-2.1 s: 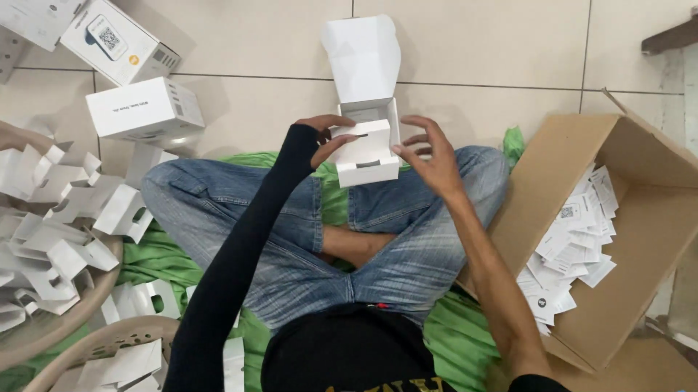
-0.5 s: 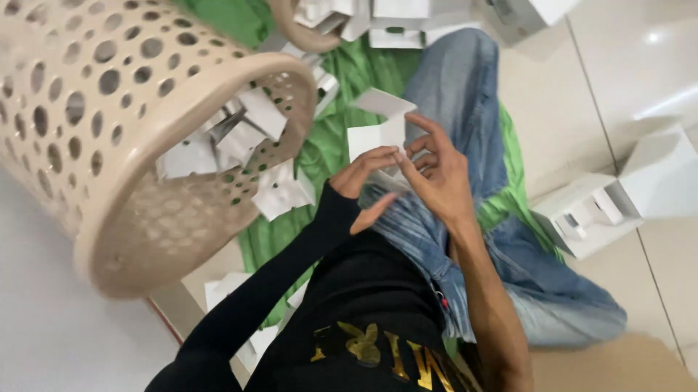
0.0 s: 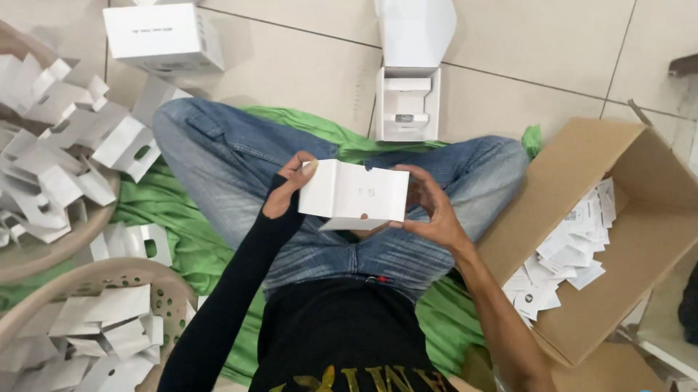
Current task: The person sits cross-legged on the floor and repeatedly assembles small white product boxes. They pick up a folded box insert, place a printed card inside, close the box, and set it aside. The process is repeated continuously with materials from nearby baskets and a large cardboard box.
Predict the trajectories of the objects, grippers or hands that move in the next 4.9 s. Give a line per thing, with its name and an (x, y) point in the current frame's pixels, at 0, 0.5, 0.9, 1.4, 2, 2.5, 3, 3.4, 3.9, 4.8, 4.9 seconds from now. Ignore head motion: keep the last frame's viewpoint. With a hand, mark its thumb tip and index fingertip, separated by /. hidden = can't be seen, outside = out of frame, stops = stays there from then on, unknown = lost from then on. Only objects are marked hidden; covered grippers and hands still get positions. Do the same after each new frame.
white product box with QR picture: (409, 93) (409, 93) (409, 93) (405, 89) (425, 90) (415, 107) (407, 96) (433, 71) outside hidden hidden
white product box with QR picture: (161, 38) (161, 38) (161, 38) (161, 38) (161, 38) (161, 38) (161, 38) (161, 38) (161, 38) (161, 38) (165, 60)
white cover insert with round hole: (360, 194) (418, 126) (409, 109) (404, 104) (404, 104) hidden hidden hidden hidden hidden hidden
left hand: (309, 166)/(317, 166) (391, 129)/(390, 77) (395, 115)/(392, 68) (401, 73)/(376, 27) (395, 86)/(403, 41) (346, 73)/(335, 46) (376, 133)/(366, 97) (410, 94)/(403, 32) (417, 91)/(448, 29) (160, 32)/(89, 1) (168, 34)/outside
right hand: (396, 224)/(401, 168) (462, 136)/(461, 83) (444, 116)/(447, 68) (423, 73)/(448, 37) (448, 88)/(454, 57) (473, 99)/(466, 81) (413, 141)/(424, 113) (442, 107)/(464, 64) (443, 88)/(467, 47) (319, 151)/(313, 134) (319, 153)/(314, 138)

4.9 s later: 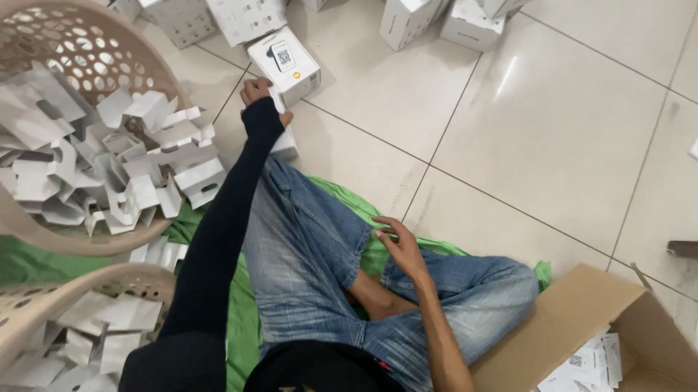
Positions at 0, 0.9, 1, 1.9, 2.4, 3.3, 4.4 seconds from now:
white product box with QR picture: (278, 128) (445, 227) (442, 213) (436, 221) stops
printed Jio cards: hidden hidden hidden (599, 339) (656, 351) (584, 318) (417, 231)
left hand: (292, 114)/(269, 83) (436, 245)/(446, 230) (463, 174)/(468, 167) (488, 236)/(533, 201) (637, 358)/(688, 324) (626, 332)/(613, 326) (445, 257)/(438, 240)
right hand: (377, 234)/(375, 220) (489, 250)/(469, 233) (470, 251)/(476, 235) (597, 352)/(642, 345) outside (602, 352)/(613, 355) (434, 242)/(439, 230)

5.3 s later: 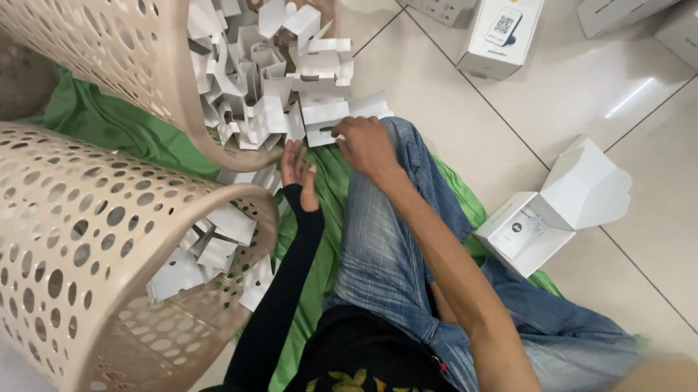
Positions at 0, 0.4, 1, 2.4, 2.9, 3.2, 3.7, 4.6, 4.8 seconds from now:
white product box with QR picture: (538, 223) (538, 223) (538, 223) (538, 223) (538, 223) (538, 223) (557, 242) (592, 258) (574, 252)
folded white insert with slot: (325, 120) (361, 153) (566, 254) (551, 234) (551, 234) hidden hidden hidden hidden
white cover insert with round hole: hidden hidden hidden (338, 240) (564, 286) (579, 260) (560, 246) hidden hidden
left hand: (314, 169)/(289, 145) (345, 171)/(321, 145) (575, 237)/(596, 228) (327, 268)/(327, 258) (533, 291)/(575, 252) (555, 255)/(592, 224) (578, 210)/(575, 166) (569, 247)/(608, 211) (574, 216)/(566, 188)
right hand: (339, 144)/(333, 136) (390, 166)/(389, 155) (608, 268)/(623, 254) (356, 300)/(359, 237) (579, 335)/(621, 293) (593, 297)/(636, 260) (594, 242)/(644, 238) (606, 286)/(662, 274) (640, 293)/(631, 266)

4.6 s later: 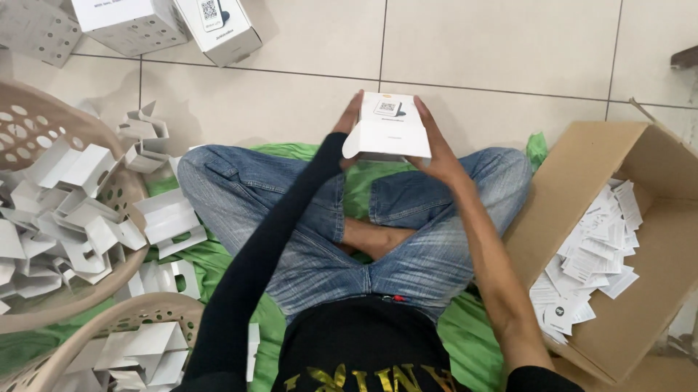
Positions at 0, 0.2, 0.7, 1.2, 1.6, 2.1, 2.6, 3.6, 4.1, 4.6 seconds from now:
white product box with QR picture: (387, 128) (383, 132) (380, 124) (376, 132) (378, 132) outside hidden hidden hidden hidden
white product box with QR picture: (218, 27) (218, 27) (218, 27) (218, 27) (218, 27) (218, 27) outside (374, 97) (378, 125) (368, 129)
printed Jio cards: hidden hidden hidden hidden hidden hidden hidden hidden (645, 221) (697, 206)
left hand: (364, 138)/(351, 90) (343, 113)/(338, 90) (358, 157)/(341, 124) (353, 162)/(342, 130) (356, 167)/(342, 128) (400, 92)/(401, 32) (223, 53)/outside (333, 131)/(308, 87) (358, 149)/(347, 109) (569, 204)/(584, 161)
right hand: (413, 139)/(425, 100) (440, 120)/(430, 101) (391, 165)/(403, 134) (393, 167)/(405, 131) (394, 172)/(409, 127) (417, 105)/(443, 50) (324, 118)/(327, 71) (363, 121)/(362, 100) (587, 205)/(589, 197) (684, 225)/(672, 221)

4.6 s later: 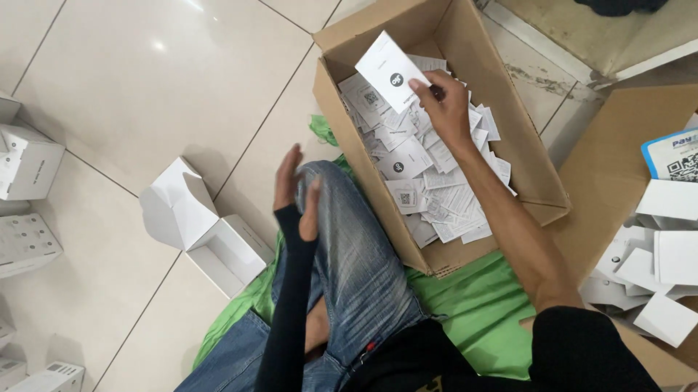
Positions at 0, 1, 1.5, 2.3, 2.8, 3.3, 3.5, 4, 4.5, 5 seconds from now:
printed Jio cards: (392, 72) (356, 144) (344, 192) (288, 253) (271, 223) (271, 223) (271, 223) (271, 223) hidden hidden
folded white insert with slot: outside outside outside outside outside outside outside (237, 286) (243, 252) (214, 301)
left hand: (318, 179)/(290, 147) (347, 152)/(342, 128) (341, 194)/(339, 183) (269, 275)/(251, 264) (195, 381)/(141, 391) outside outside (218, 296)/(209, 279) (232, 232)/(228, 230) outside
right hand: (410, 84)/(410, 85) (393, 132)/(393, 126) (448, 206)/(451, 200) (272, 268)/(257, 251) (182, 347)/(150, 342) outside outside (247, 258)/(231, 242) (227, 246)/(228, 247) (237, 214)/(234, 219)

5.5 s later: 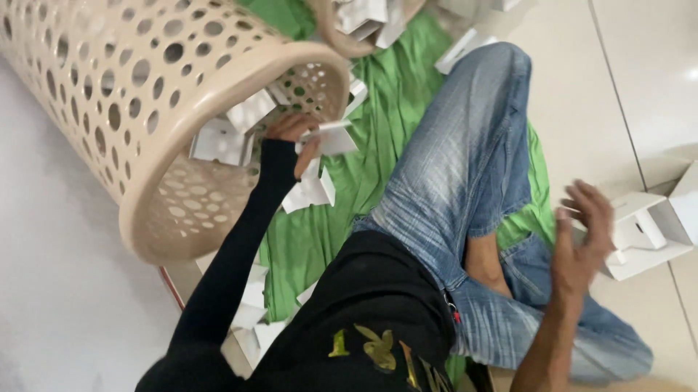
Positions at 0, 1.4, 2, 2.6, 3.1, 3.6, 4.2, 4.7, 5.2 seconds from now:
white product box with QR picture: (643, 231) (643, 231) outside (687, 270) (615, 266) (628, 261) (648, 262) (644, 248) (637, 256)
white cover insert with round hole: (325, 138) (666, 250) outside hidden hidden hidden hidden hidden hidden
left hand: (315, 140)/(316, 127) (651, 244)/(692, 176) (678, 250)/outside (658, 242)/outside (658, 248)/(671, 204) (635, 242)/(641, 215) (584, 250)/(649, 245) (605, 204)/(647, 193) (620, 249)/(615, 229)
right hand: (562, 211)/(568, 195) (695, 274)/outside outside outside (680, 295)/outside (666, 305)/(680, 294) (625, 312)/(694, 291) (637, 308)/(665, 281) (617, 289)/(652, 291)

